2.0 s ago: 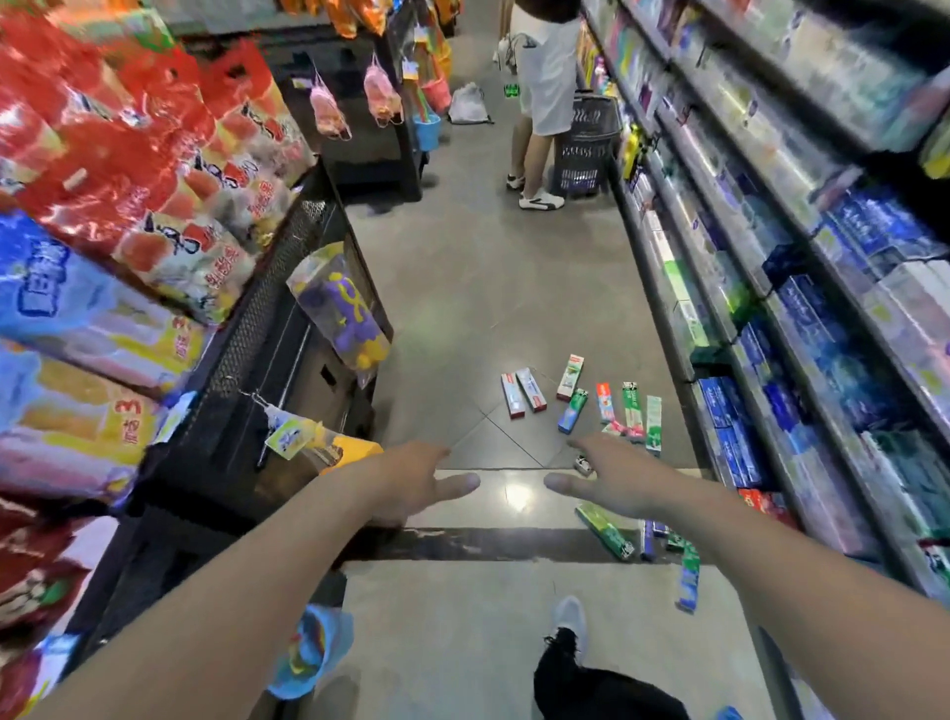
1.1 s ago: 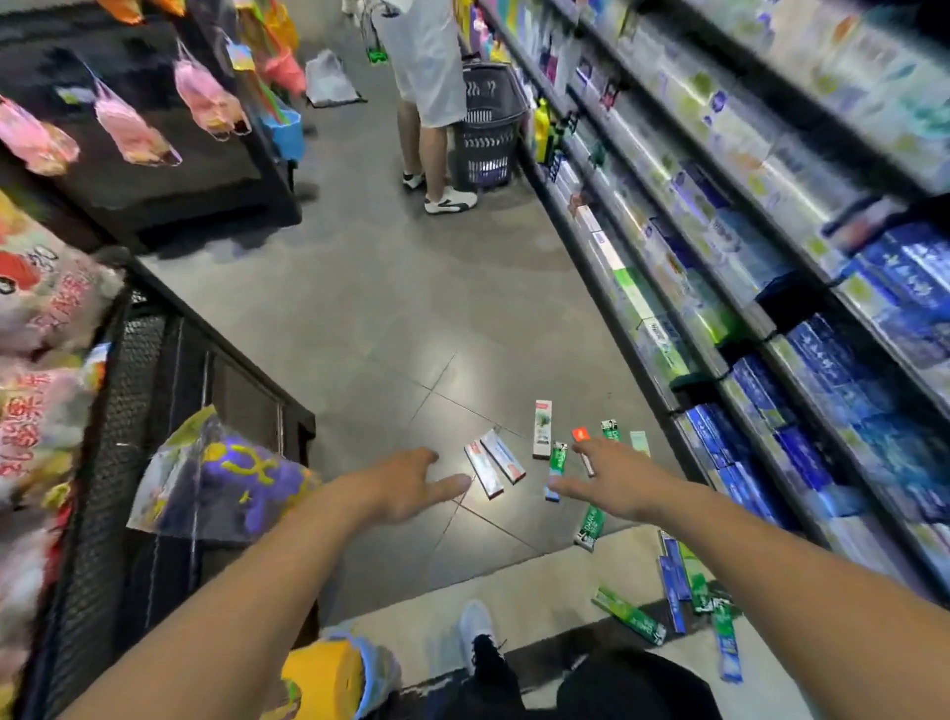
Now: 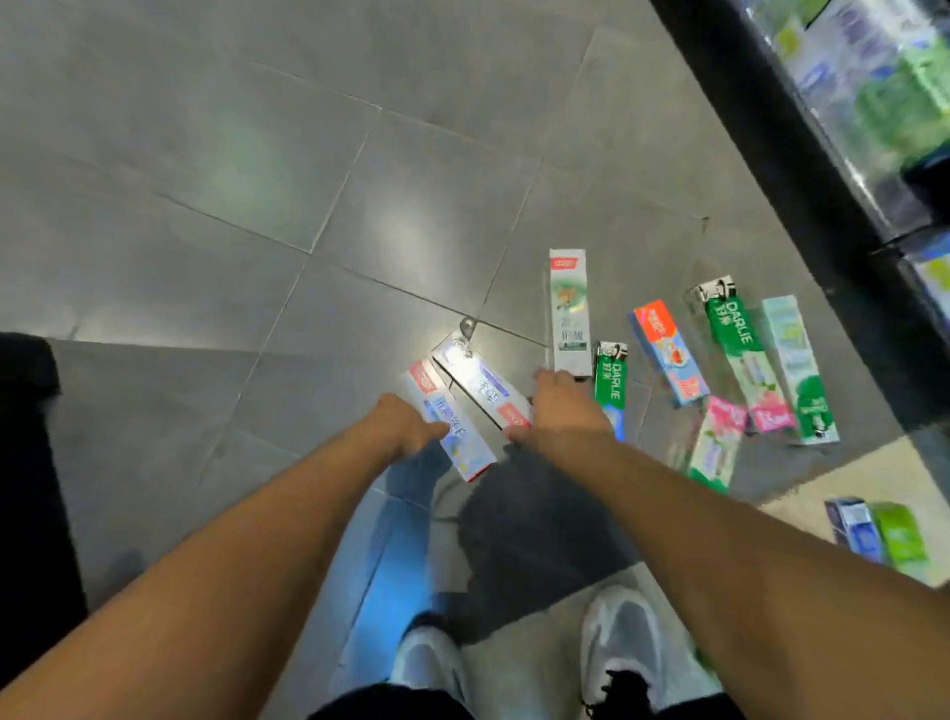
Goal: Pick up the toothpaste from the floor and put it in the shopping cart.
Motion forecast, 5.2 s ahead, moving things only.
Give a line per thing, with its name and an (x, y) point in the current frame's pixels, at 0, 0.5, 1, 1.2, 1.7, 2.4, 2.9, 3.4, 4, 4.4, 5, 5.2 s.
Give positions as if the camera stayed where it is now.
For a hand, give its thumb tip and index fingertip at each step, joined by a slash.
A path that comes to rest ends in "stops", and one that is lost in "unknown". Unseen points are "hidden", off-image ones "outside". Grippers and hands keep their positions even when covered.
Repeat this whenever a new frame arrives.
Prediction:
pale blue toothpaste box with red logo: (448, 420) (449, 416) (381, 376) (186, 262) hidden hidden hidden hidden hidden hidden hidden hidden
pale blue toothpaste box with red logo: (484, 384) (482, 379) (524, 354) (594, 240) hidden hidden hidden hidden hidden hidden hidden hidden
left hand: (445, 423)/(401, 412) (473, 410)/(394, 357) (416, 360)/(344, 307) (229, 190)/(78, 32) unknown
right hand: (504, 431)/(535, 383) (493, 426)/(510, 389) (513, 425)/(556, 380) (564, 414)/(632, 303) unknown

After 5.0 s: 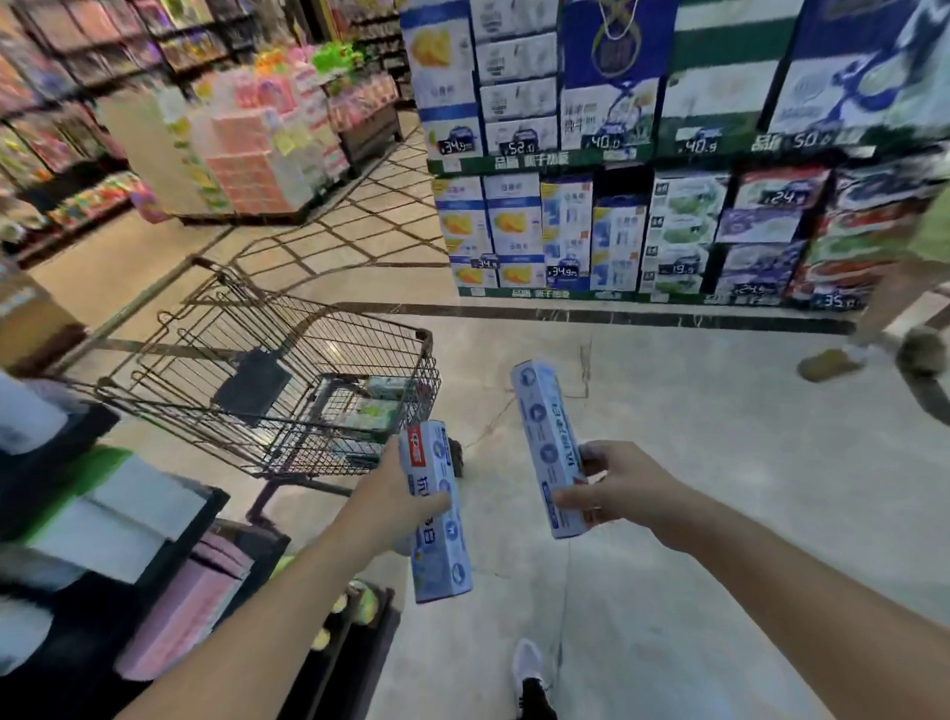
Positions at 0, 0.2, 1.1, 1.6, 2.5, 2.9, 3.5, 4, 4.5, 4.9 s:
pale blue toothpaste box with red logo: (435, 511) (437, 457) (347, 372) (381, 411) (387, 423) (391, 420) (391, 420) hidden hidden hidden
pale blue toothpaste box with red logo: (548, 448) (528, 403) (378, 349) (395, 407) (397, 410) (400, 408) (400, 408) hidden hidden hidden
left hand: (447, 497)/(422, 446) (447, 437)/(412, 388) (344, 335)/(314, 337) (369, 378)/(330, 392) (376, 403)/(343, 406) (318, 364)/(313, 390) (273, 455)/(260, 520) outside outside unknown
right hand: (554, 502)/(557, 473) (524, 431)/(528, 410) (370, 331)/(376, 320) (389, 387)/(391, 379) (389, 373)/(390, 370) (335, 349)/(341, 353) (281, 382)/(265, 405) (387, 719)/outside unknown

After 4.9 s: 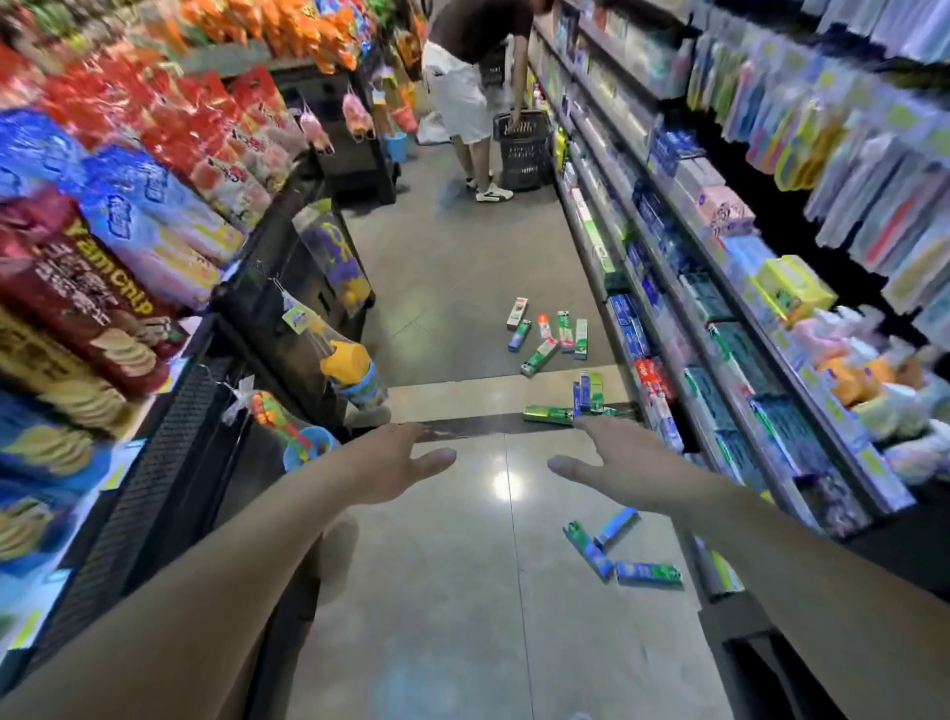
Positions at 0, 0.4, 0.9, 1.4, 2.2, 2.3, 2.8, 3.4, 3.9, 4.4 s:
white toothpaste box with red logo and herb picture: (517, 312) (517, 312) (517, 312) (517, 312) (517, 312) (517, 312) (517, 312) (517, 313) (518, 295) (526, 186)
green and blue Darlie toothpaste box: (520, 334) (520, 334) (520, 334) (520, 334) (520, 334) (520, 334) (520, 334) (521, 331) (531, 317) (552, 202)
left hand: (456, 450)/(432, 427) (414, 361)/(393, 366) (361, 262)/(349, 270) (411, 170)/(399, 186) (471, 150)/(473, 160) (483, 157)/(483, 168) (509, 243)/(505, 246) (524, 310)/(515, 309) (522, 296)/(522, 288) (525, 182)/(530, 175)
right hand: (550, 458)/(572, 416) (485, 363)/(512, 345) (435, 258)/(461, 252) (437, 167)/(460, 178) (487, 163)/(506, 169) (496, 169)/(512, 179) (523, 255)/(538, 262) (511, 329)/(528, 330) (525, 316)/(538, 315) (540, 200)/(553, 199)

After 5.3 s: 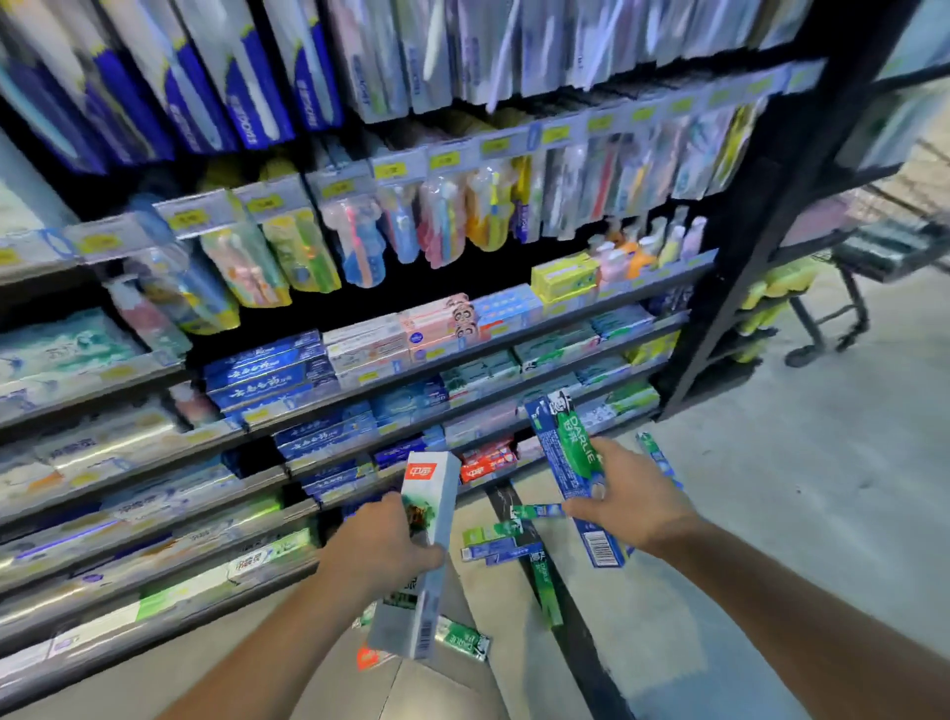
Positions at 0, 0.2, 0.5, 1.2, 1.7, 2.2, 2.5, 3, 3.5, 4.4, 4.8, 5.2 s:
white toothpaste box with red logo and herb picture: (416, 554) (533, 500) (692, 432) (893, 300) outside outside outside outside (907, 211) (890, 252) stops
green and blue Darlie toothpaste box: (576, 478) (706, 443) (881, 419) outside outside outside outside outside (918, 212) (902, 253) stops
left hand: (445, 546)/(405, 526) (568, 496)/(531, 469) (740, 425)/(697, 401) (946, 288)/(909, 270) outside outside outside outside (942, 178)/(906, 191) (938, 189)/(916, 202) outside outside
right hand: (562, 501)/(575, 455) (702, 461)/(715, 425) (894, 427)/(910, 403) outside outside outside outside outside (948, 188)/(945, 186) outside/(945, 193) outside outside

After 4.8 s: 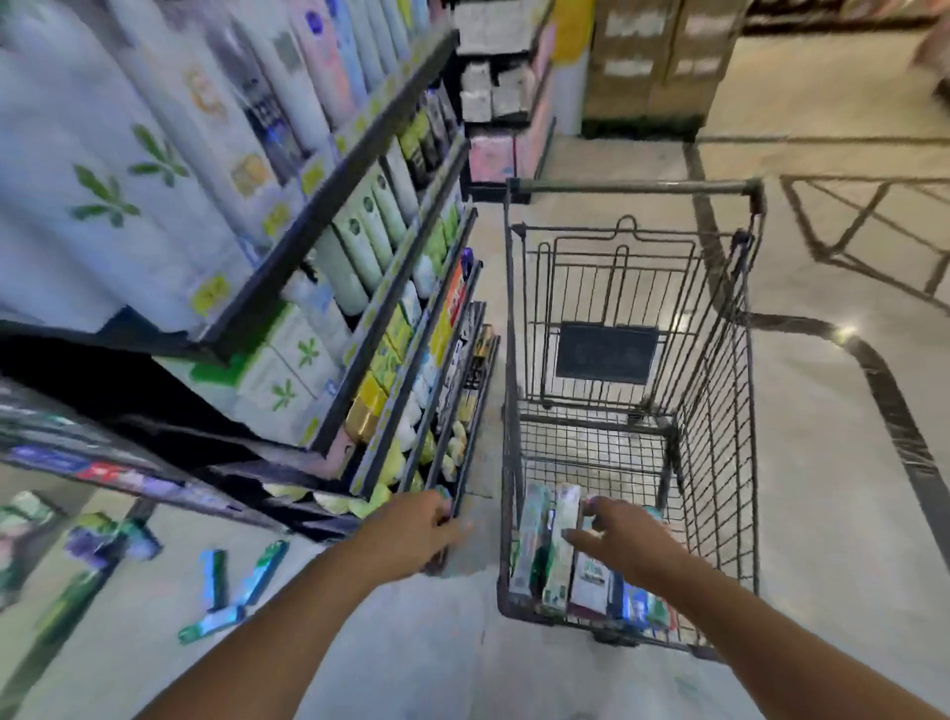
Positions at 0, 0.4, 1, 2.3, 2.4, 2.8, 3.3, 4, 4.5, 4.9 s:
left hand: (471, 518)/(441, 532) (198, 612)/(179, 624) outside outside outside outside outside outside outside outside
right hand: (563, 532)/(583, 511) (310, 597)/(360, 521) outside outside outside outside outside outside outside outside

